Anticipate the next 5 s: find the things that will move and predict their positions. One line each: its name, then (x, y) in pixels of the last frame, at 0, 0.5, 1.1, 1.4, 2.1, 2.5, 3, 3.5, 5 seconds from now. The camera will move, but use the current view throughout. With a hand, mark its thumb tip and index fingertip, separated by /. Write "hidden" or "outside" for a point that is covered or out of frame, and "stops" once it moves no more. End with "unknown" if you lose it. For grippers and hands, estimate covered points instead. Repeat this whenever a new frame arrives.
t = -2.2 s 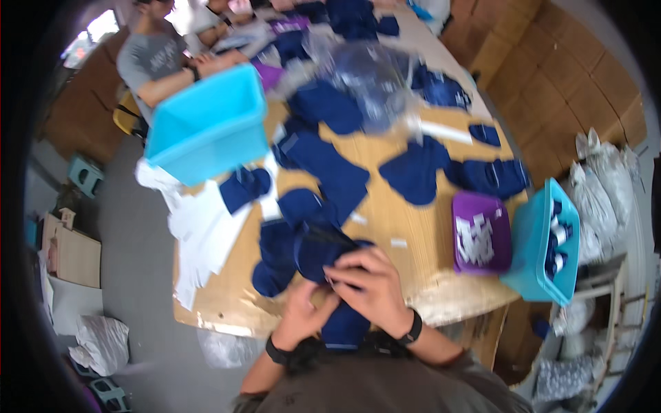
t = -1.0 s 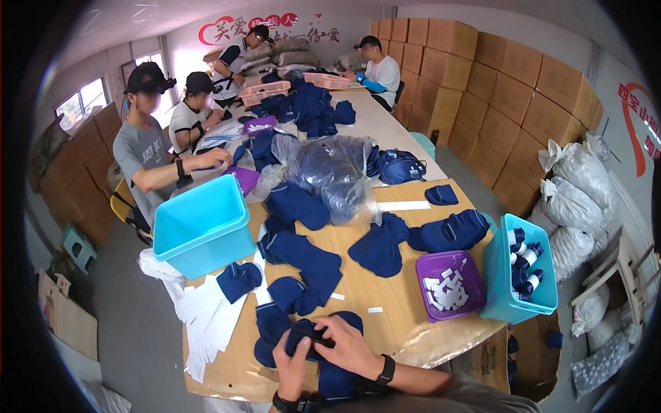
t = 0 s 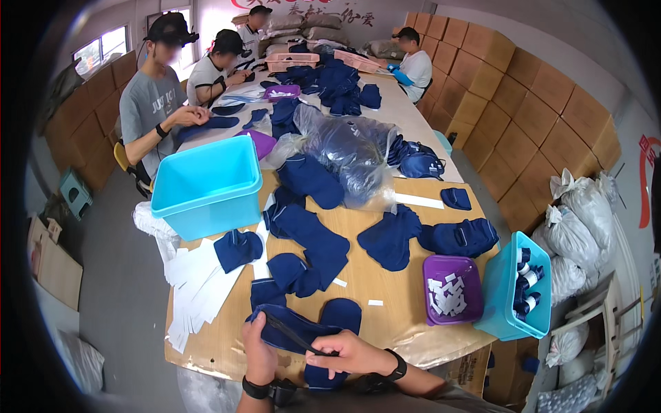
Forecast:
navy eye mask with black straps: (293, 330) (271, 330) (280, 339) (271, 305) (247, 302) (232, 300) (339, 355) (342, 334) (389, 322)
left hand: (256, 314)/(266, 311) (215, 314)/(227, 307) (228, 309)/(241, 301) (316, 333)/(311, 318) (286, 312)/(284, 309) (276, 311)/(268, 300) (320, 346)/(319, 336) (332, 367)/(332, 365) (325, 388)/(339, 376)
right hand: (309, 359)/(309, 361) (331, 332)/(324, 315) (328, 345)/(355, 364) (322, 332)/(331, 348) (317, 333)/(315, 323) (317, 346)/(322, 340) (329, 363)/(322, 351) (347, 345)/(341, 335) (392, 317)/(391, 317)

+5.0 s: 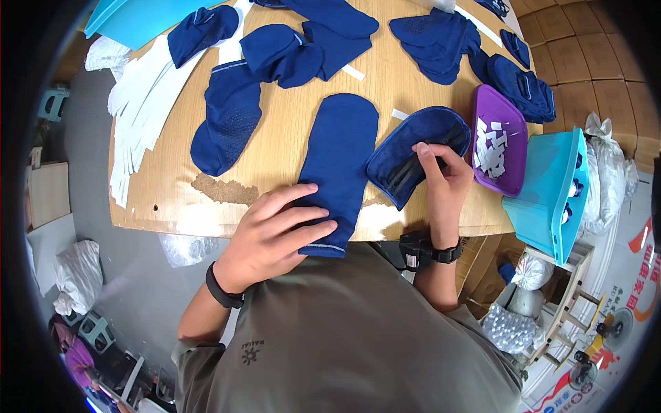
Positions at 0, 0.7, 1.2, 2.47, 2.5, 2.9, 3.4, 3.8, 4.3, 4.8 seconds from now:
navy eye mask with black straps: (415, 153) (434, 116) (412, 95) stops
navy blue sock: (337, 173) (337, 173) (337, 173) (337, 142) (339, 144) (316, 161) (317, 148) (306, 169) (299, 169) (296, 160)
left hand: (305, 242)/(328, 226) (264, 219)/(279, 209) (264, 210)/(275, 201) (236, 172)/(234, 147) (238, 173)/(236, 148) (252, 189)/(252, 165) (263, 172)/(266, 143) (249, 189)/(259, 174) (255, 200)/(251, 176) (243, 209)/(240, 190)
right hand: (419, 147)/(416, 147) (446, 117)/(448, 128) (427, 102)/(434, 100) (359, 182)/(357, 145) (361, 178)/(359, 137) (353, 154)/(360, 134) (361, 122)/(361, 120) (336, 139)/(339, 114) (331, 130)/(335, 102) (356, 141)/(356, 125)

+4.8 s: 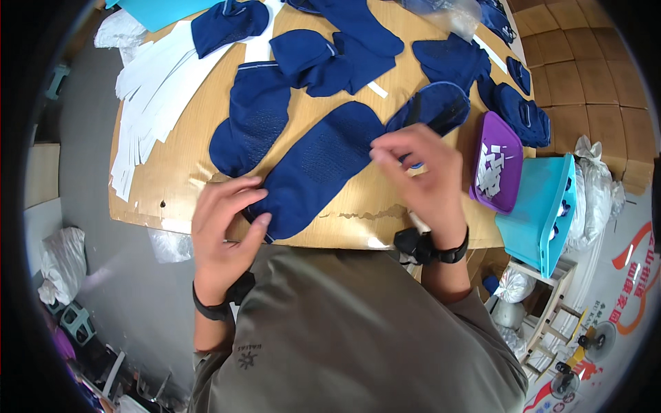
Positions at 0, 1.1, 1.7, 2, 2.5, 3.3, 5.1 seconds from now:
navy blue sock: (315, 170) (334, 176) (332, 164) (334, 162) (335, 167) (340, 159) (326, 161)
left hand: (260, 215)/(261, 197) (295, 242)/(317, 231) (312, 216)/(314, 201) (306, 219)/(316, 214) (296, 229)/(316, 219) (306, 200)/(312, 182) (318, 192)/(319, 180)
right hand: (379, 159)/(380, 144) (331, 259)/(337, 225) (332, 221)/(334, 213) (330, 214)/(330, 206) (340, 215)/(337, 208) (340, 202)/(347, 203) (339, 195)/(351, 188)

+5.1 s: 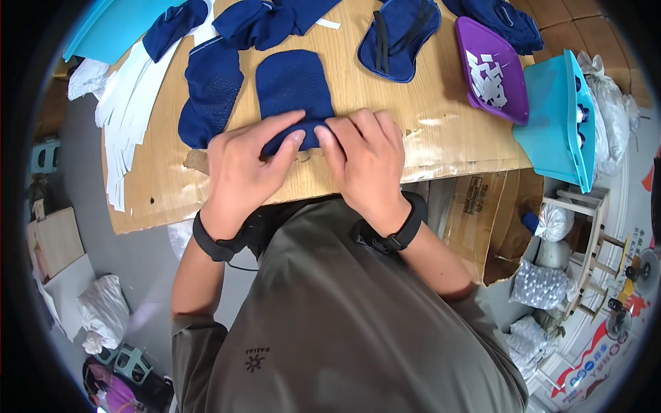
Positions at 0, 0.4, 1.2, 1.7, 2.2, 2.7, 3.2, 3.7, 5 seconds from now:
navy blue sock: (295, 105) (290, 106) (290, 110) (297, 105) (308, 113) (303, 102) (303, 118) (292, 120) (284, 71)
left hand: (295, 139)/(293, 126) (290, 137)/(285, 130) (285, 157)/(287, 134) (288, 137)/(291, 125) (311, 149)/(311, 131) (295, 129)/(275, 100) (294, 142)/(314, 142) (296, 149)/(319, 152) (278, 104)/(289, 97)
right hand: (320, 137)/(331, 127) (317, 125)/(329, 124) (315, 153)/(309, 131) (310, 114)/(322, 121) (331, 159)/(329, 130) (324, 129)/(317, 109) (321, 131)/(314, 118) (322, 154)/(315, 138) (293, 107)/(287, 106)

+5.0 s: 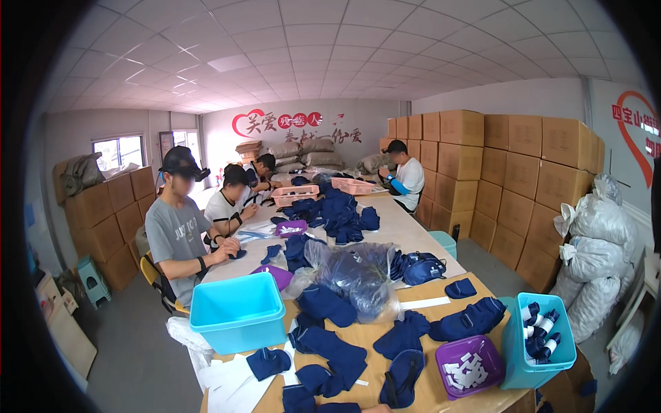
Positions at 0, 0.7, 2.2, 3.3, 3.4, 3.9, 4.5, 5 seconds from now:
navy eye mask with black straps: (402, 378) (402, 378) (402, 378) (402, 378) (402, 378) (402, 378) (402, 378) (399, 398)
navy blue sock: (339, 408) (334, 409) hidden hidden hidden outside (435, 405) (422, 404)
left hand: outside outside outside outside outside outside outside/(383, 407) outside
right hand: outside outside outside outside outside outside (442, 409)/(441, 397) (426, 405)/(424, 396)

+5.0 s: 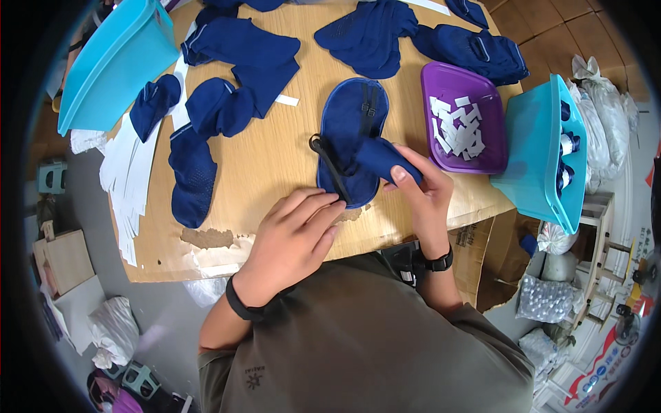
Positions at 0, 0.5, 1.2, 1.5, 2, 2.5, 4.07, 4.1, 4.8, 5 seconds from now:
navy eye mask with black straps: (352, 141) (347, 147) (358, 149) (352, 152) (368, 158) (367, 163) stops
navy blue sock: (388, 162) (377, 169) (372, 171) (374, 169) (387, 176) (382, 184) (357, 190) (357, 191) (371, 199) (370, 195)
left hand: (330, 226)/(340, 205) (330, 209)/(328, 163) (343, 219)/(347, 186) (339, 225)/(346, 191) (344, 224)/(354, 215) (339, 227)/(355, 214) (337, 230)/(346, 227) stops
right hand: (394, 169)/(393, 148) (383, 179)/(382, 155) (375, 182)/(383, 153) (377, 183)/(383, 154) (392, 188)/(399, 160) (387, 198)/(391, 170) (366, 205)/(360, 181) (366, 206)/(360, 182) (378, 216)/(380, 201) (378, 211)/(380, 194)

